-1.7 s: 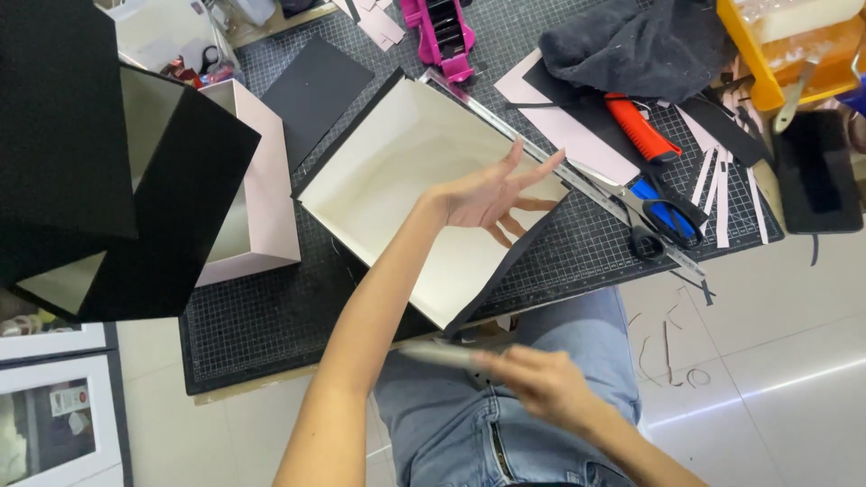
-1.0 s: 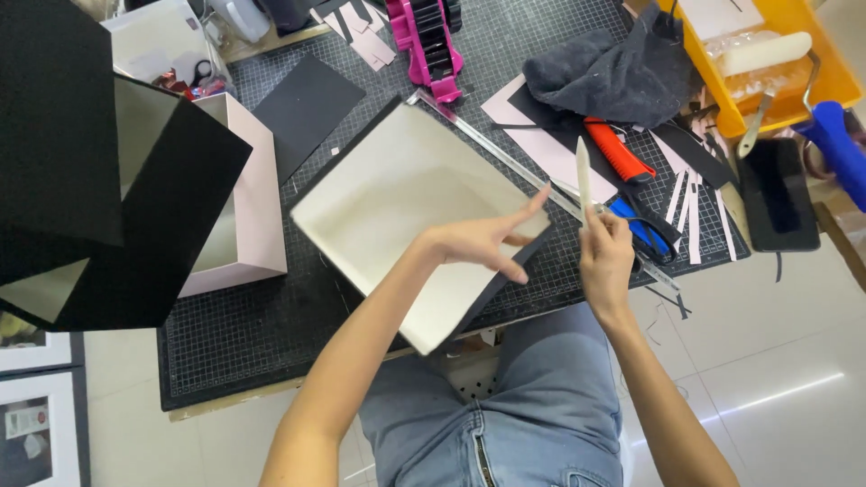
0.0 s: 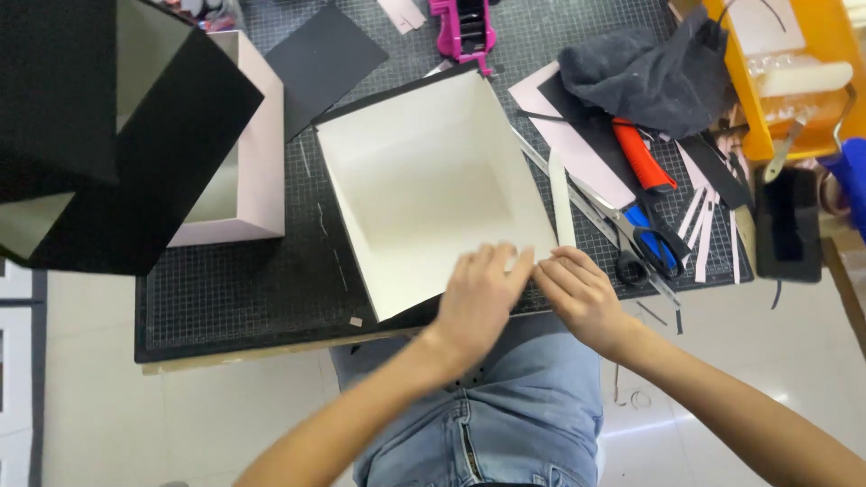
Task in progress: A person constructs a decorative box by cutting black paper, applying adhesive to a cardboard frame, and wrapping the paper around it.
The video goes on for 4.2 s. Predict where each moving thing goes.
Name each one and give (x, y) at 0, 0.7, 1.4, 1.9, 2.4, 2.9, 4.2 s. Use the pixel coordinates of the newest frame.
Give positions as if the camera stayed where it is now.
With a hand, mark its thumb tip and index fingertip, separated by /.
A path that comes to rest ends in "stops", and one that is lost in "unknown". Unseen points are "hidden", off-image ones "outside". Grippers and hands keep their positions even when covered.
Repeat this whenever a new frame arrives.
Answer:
left hand: (519, 284)/(532, 256) (520, 272)/(523, 281) (463, 289)/(469, 292) (419, 305)/(429, 304) (403, 311)/(407, 324) (390, 322)/(391, 326) (388, 317)/(397, 333)
right hand: (537, 273)/(529, 271) (542, 275)/(526, 269) (489, 288)/(485, 301) (479, 300)/(472, 300) (465, 320)/(450, 309) (419, 310)/(420, 320) (676, 114)/(682, 80)

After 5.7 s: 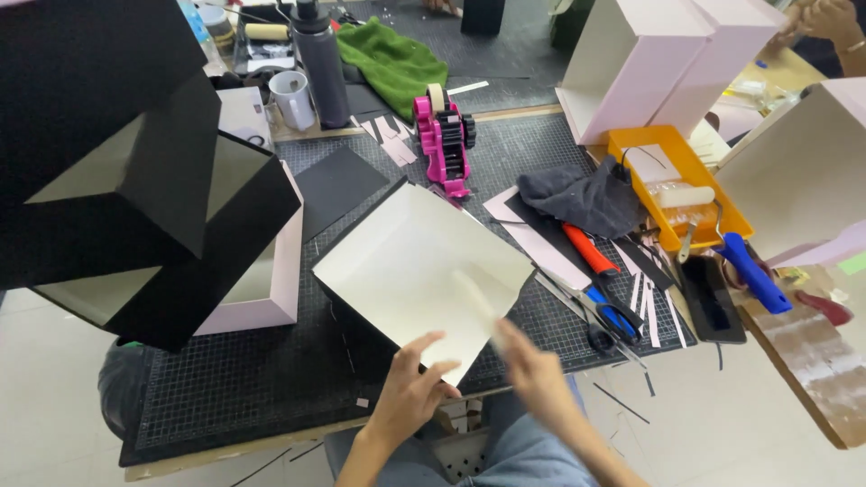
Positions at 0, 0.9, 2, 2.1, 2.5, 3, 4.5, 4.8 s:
black-wrapped box with white interior: (422, 281) (423, 279) (427, 268) (427, 243) (446, 239) (449, 237) (442, 236) (441, 236)
white bone folder: (484, 311) (534, 245) (557, 296) (565, 304) (541, 344) (522, 337) (507, 358) (505, 366)
left hand: (461, 389)/(452, 368) (459, 395)/(464, 352) (364, 210)/(375, 185) (370, 187)/(400, 158) (493, 264)/(498, 185) (518, 244)/(504, 178) (517, 240)/(496, 174) (517, 240)/(495, 174)
right hand: (506, 356)/(498, 323) (544, 273)/(542, 247) (581, 300)/(541, 295) (589, 303)/(550, 304) (536, 352)/(530, 316) (506, 329)/(496, 310) (475, 356)/(465, 341) (475, 355)/(456, 344)

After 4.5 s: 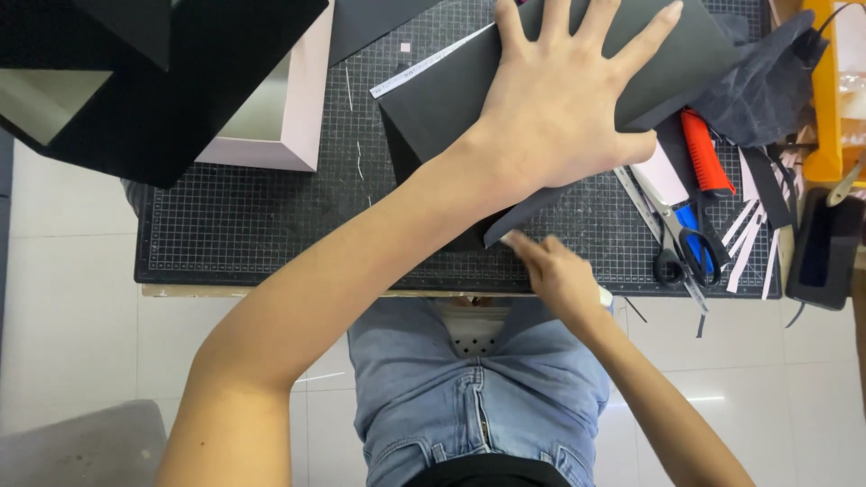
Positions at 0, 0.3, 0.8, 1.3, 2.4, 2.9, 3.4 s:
black-wrapped box with white interior: (534, 101) (534, 101) (542, 106) (542, 103) (539, 98) (531, 99) (521, 123)
white bone folder: (555, 266) (549, 274) (580, 250) (593, 241) (592, 230) (602, 212) (593, 223)
left hand: (654, 136)/(674, 3) (653, 136)/(672, 3) (648, 151)/(680, 11) (640, 139)/(671, 7) (637, 141)/(671, 5) (626, 135)/(663, 4) (632, 133)/(626, 70)
right hand: (519, 256)/(510, 236) (519, 256)/(499, 237) (551, 246)/(532, 208) (579, 230)/(566, 195) (572, 207)/(563, 179) (578, 185)/(577, 168) (561, 209)/(558, 192)

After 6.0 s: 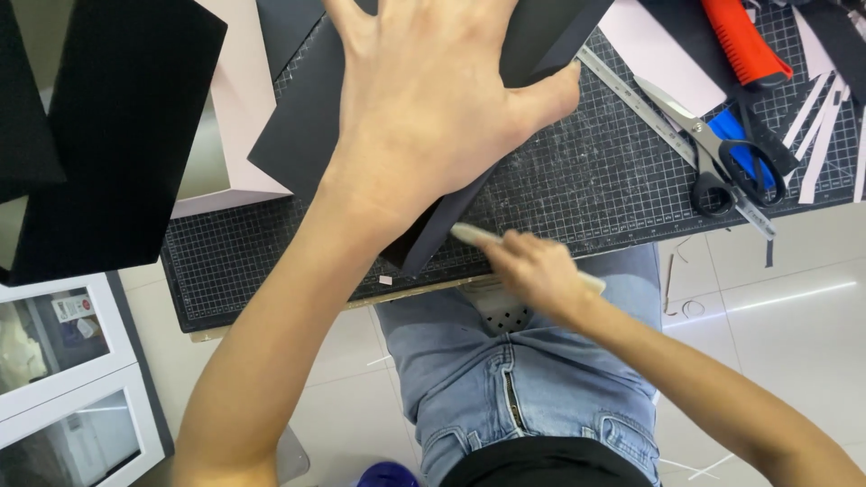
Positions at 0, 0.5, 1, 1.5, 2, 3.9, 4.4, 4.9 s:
black-wrapped box with white interior: hidden (417, 120) (417, 115) (429, 100) (436, 69) (476, 175) hidden hidden
white bone folder: (525, 257) (527, 262) (526, 254) hidden hidden (835, 99) stops
right hand: (506, 248)/(464, 227) (497, 258)/(476, 245) (496, 242)/(478, 224) (568, 145)/(565, 132) (565, 127)/(561, 113) outside outside outside

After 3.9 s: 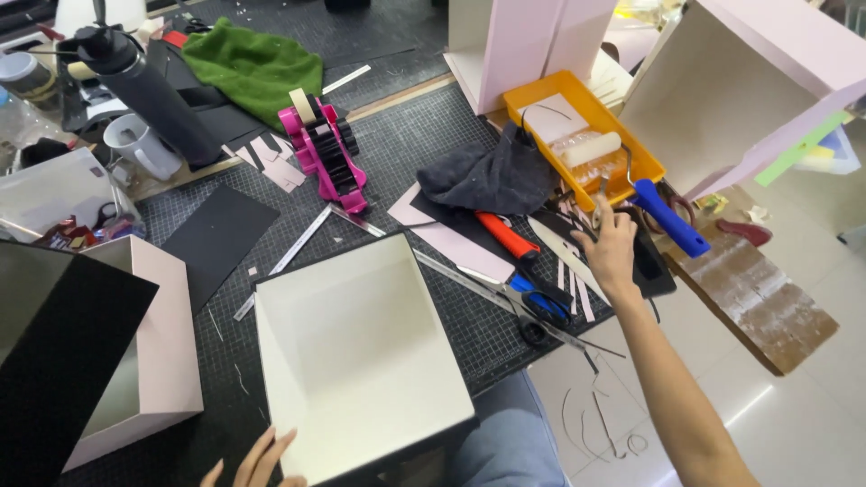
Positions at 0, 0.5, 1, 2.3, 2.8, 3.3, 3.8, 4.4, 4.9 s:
black-wrapped box with white interior: (361, 358) hidden hidden (349, 328) (353, 327) (354, 330) (359, 332) (357, 319) (360, 316)
glue brush: (601, 210) (575, 118) (558, 131) outside (409, 397) outside outside outside (451, 332)
right hand: (577, 232)/(601, 200) (565, 119)/(567, 128) (568, 125)/(567, 139) (440, 405)/(442, 414) (489, 331)/(487, 345) (425, 444)/(426, 452) (456, 404)/(454, 411) (435, 447)/(434, 449) (495, 310)/(492, 329)

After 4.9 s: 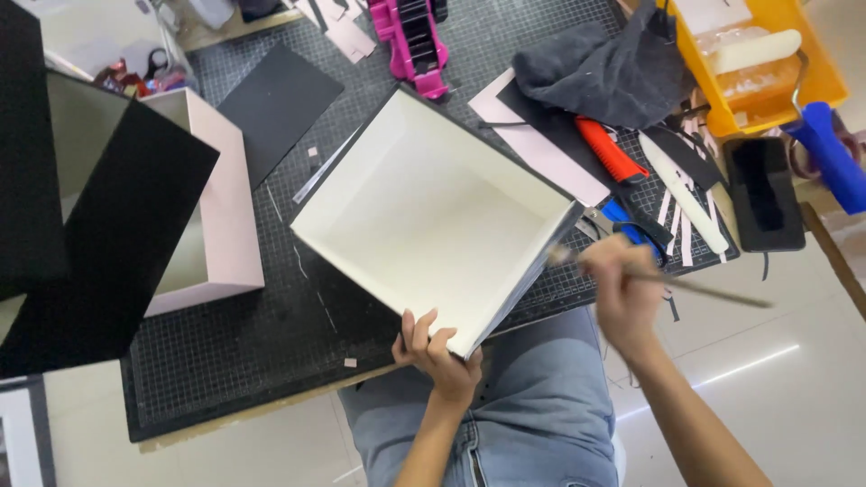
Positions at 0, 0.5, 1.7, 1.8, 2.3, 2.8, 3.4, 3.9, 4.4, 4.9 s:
glue brush: (660, 279) (650, 242) (606, 264) (624, 263) (642, 240) (680, 221) (685, 233) (685, 215) (538, 364) (558, 363)
right hand: (604, 238)/(595, 260) (610, 215)/(604, 222) (565, 259)/(563, 279) (577, 263)/(575, 284) (592, 237)/(583, 253) (642, 196)/(631, 210) (630, 209)/(622, 219) (622, 205)/(611, 216) (502, 359)/(507, 375) (514, 356)/(511, 374)

